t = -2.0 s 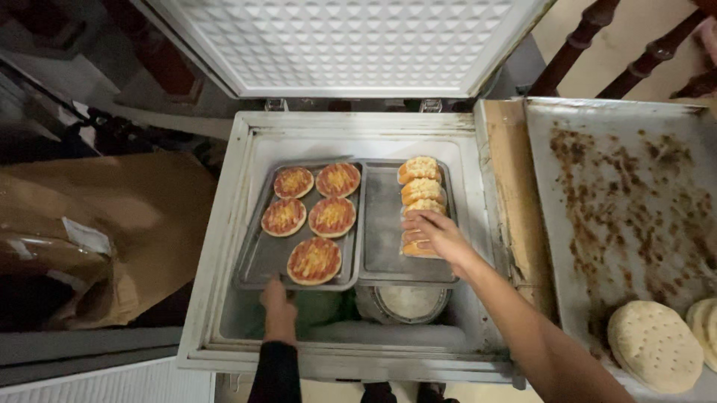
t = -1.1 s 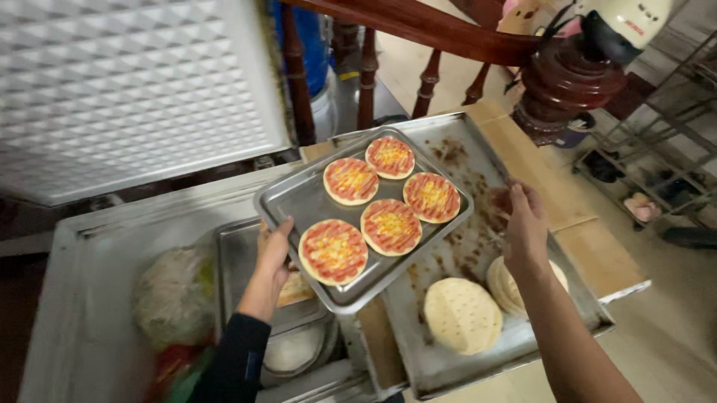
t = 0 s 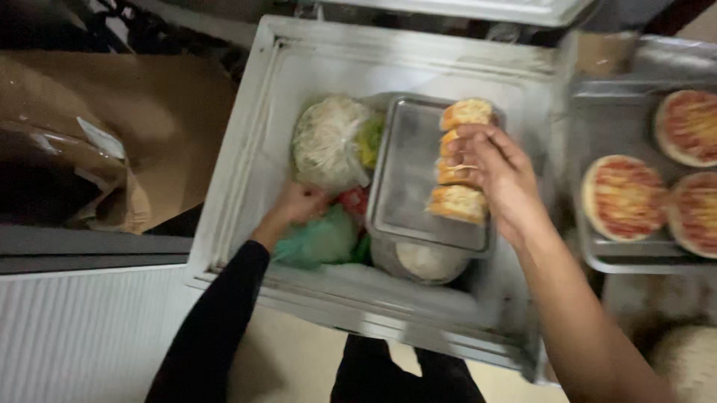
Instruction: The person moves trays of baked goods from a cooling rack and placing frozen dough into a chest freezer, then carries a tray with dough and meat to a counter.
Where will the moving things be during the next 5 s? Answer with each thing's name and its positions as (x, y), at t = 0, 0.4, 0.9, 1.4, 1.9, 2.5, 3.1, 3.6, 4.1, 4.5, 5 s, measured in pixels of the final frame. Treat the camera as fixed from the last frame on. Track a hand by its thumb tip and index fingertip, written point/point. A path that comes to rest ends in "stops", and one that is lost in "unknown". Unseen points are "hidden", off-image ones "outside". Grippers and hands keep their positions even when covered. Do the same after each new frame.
green plastic bag of food: (317, 238) (314, 208) (329, 204) (322, 127) (354, 89) (304, 4) stops
red sausage packet: (352, 201) (352, 201) (352, 201) (352, 201) (352, 201) (352, 201) (317, 169) (315, 167) (306, 150) (314, 175) (327, 215)
green basket with bagged meat: hidden (351, 188) (351, 188) (351, 188) (351, 188) (351, 188) (353, 158) (348, 158) (300, 116) (275, 112) (305, 219)
left hand: (327, 191)/(327, 200) (346, 201)/(343, 199) (323, 203)/(327, 202) (325, 119)/(323, 108) (351, 63)/(344, 61) (360, 185)/(359, 184) (342, 191)/(338, 189) (340, 192)/(340, 192) (325, 162)/(347, 160) (328, 154)/(351, 146) (354, 190)/(363, 152)
right hand: (477, 136)/(460, 133) (418, 117)/(407, 117) (413, 126)/(404, 126) (403, 127)/(395, 127) (428, 134)/(422, 131) (402, 86)/(393, 86) (381, 62)/(370, 61) (375, 76)/(365, 75) (372, 113)/(366, 112) (339, 179)/(353, 148) (391, 211)/(392, 213)

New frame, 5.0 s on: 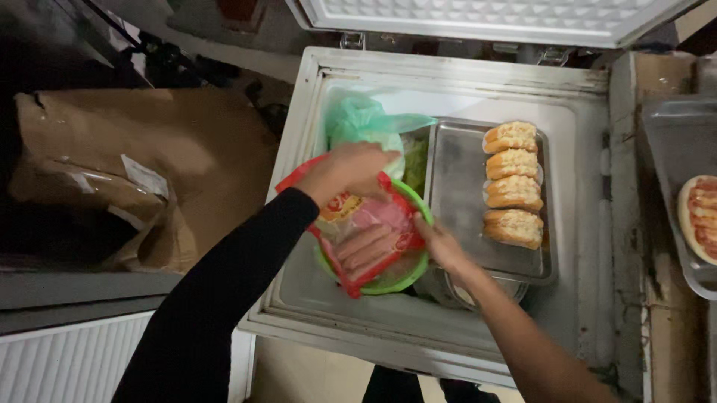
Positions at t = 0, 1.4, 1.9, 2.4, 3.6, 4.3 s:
small metal tray of mini pizzas: (686, 196) (686, 196) (686, 196) (655, 193) (545, 176) outside
red sausage packet: (356, 229) (496, 358) stops
green basket with bagged meat: (379, 241) (588, 297) outside outside outside outside
left hand: (385, 202)/(389, 162) (391, 299)/(390, 278) outside (702, 263)/(689, 271) (650, 286)/(623, 277) outside
right hand: (419, 219)/(415, 220) (621, 279)/(582, 271) outside outside outside outside

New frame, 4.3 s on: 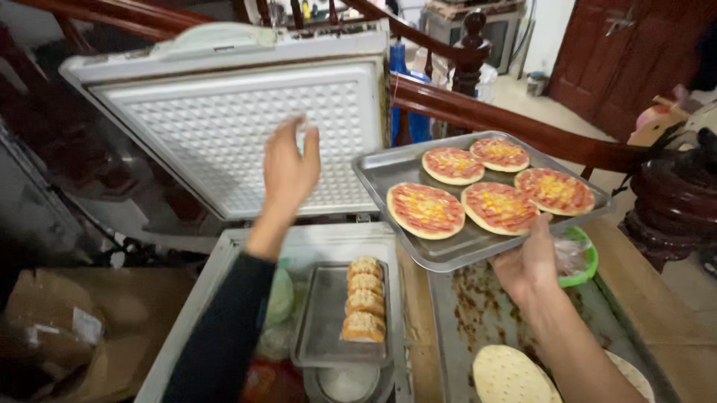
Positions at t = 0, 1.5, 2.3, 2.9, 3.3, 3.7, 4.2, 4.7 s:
small metal tray of mini pizzas: (479, 199) (403, 319) (351, 320) (346, 314) (300, 333) (281, 334) (285, 331) (291, 327)
green plastic bag of food: (280, 297) (280, 297) (274, 288) (293, 364) outside stops
right hand: (548, 212)/(509, 202) (484, 290)/(454, 299) (402, 299)/(395, 308) (390, 302)/(389, 309) (353, 312)/(348, 326) (323, 307)/(327, 322) (328, 342)/(338, 352) (319, 353)/(330, 361)

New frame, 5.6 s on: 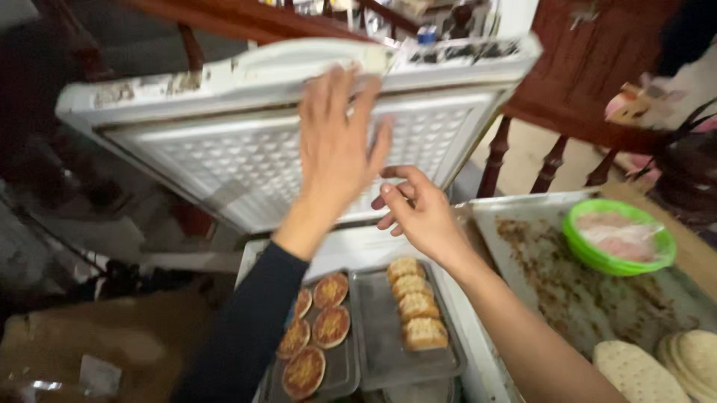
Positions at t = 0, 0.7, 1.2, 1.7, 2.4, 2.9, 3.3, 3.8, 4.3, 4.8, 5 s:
green basket with bagged meat: (617, 237) (617, 237) (617, 237) (617, 237) (636, 250) (626, 268) outside outside outside outside outside
chest freezer lid: (297, 140) (513, 198) (527, 358) outside outside outside outside hidden hidden hidden hidden
large stained baking tray with dough rounds: (599, 291) (599, 291) (599, 291) (599, 291) (579, 337) (578, 361) (677, 394) outside outside outside outside
left hand: (383, 118)/(369, 77) (479, 175)/(467, 141) outside/(433, 344) (519, 349)/(509, 313) (582, 214)/(578, 199) (547, 217)/(537, 212) (643, 236)/(617, 233) outside outside outside outside
right hand: (386, 189)/(383, 175) (581, 244)/(551, 225) (624, 377)/(593, 363) outside outside outside outside outside outside outside outside

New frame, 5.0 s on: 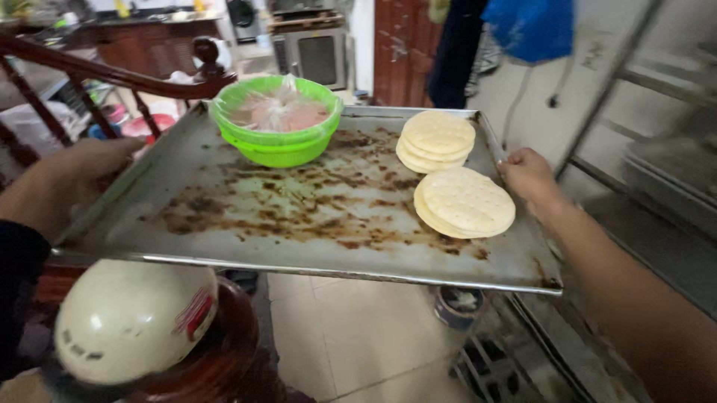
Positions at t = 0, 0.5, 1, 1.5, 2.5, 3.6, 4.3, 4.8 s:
green basket with bagged meat: (277, 120) (270, 94) (292, 78) (295, 51) (249, 9) (28, 54) outside outside
large stained baking tray with dough rounds: (319, 193) (319, 130) (330, 98) (328, 61) (284, 17) (96, 58) (22, 68) outside
left hand: (143, 145)/(147, 172) (167, 130)/(164, 152) (215, 109)/(212, 127) (235, 82)/(230, 101) (198, 39)/(190, 54) outside outside outside
right hand: (498, 166)/(503, 168) (430, 118)/(435, 119) (416, 102)/(422, 104) (396, 76)/(400, 78) (325, 28)/(328, 30) (128, 52)/(133, 53) (55, 78)/(62, 80) (34, 89)/(41, 91)

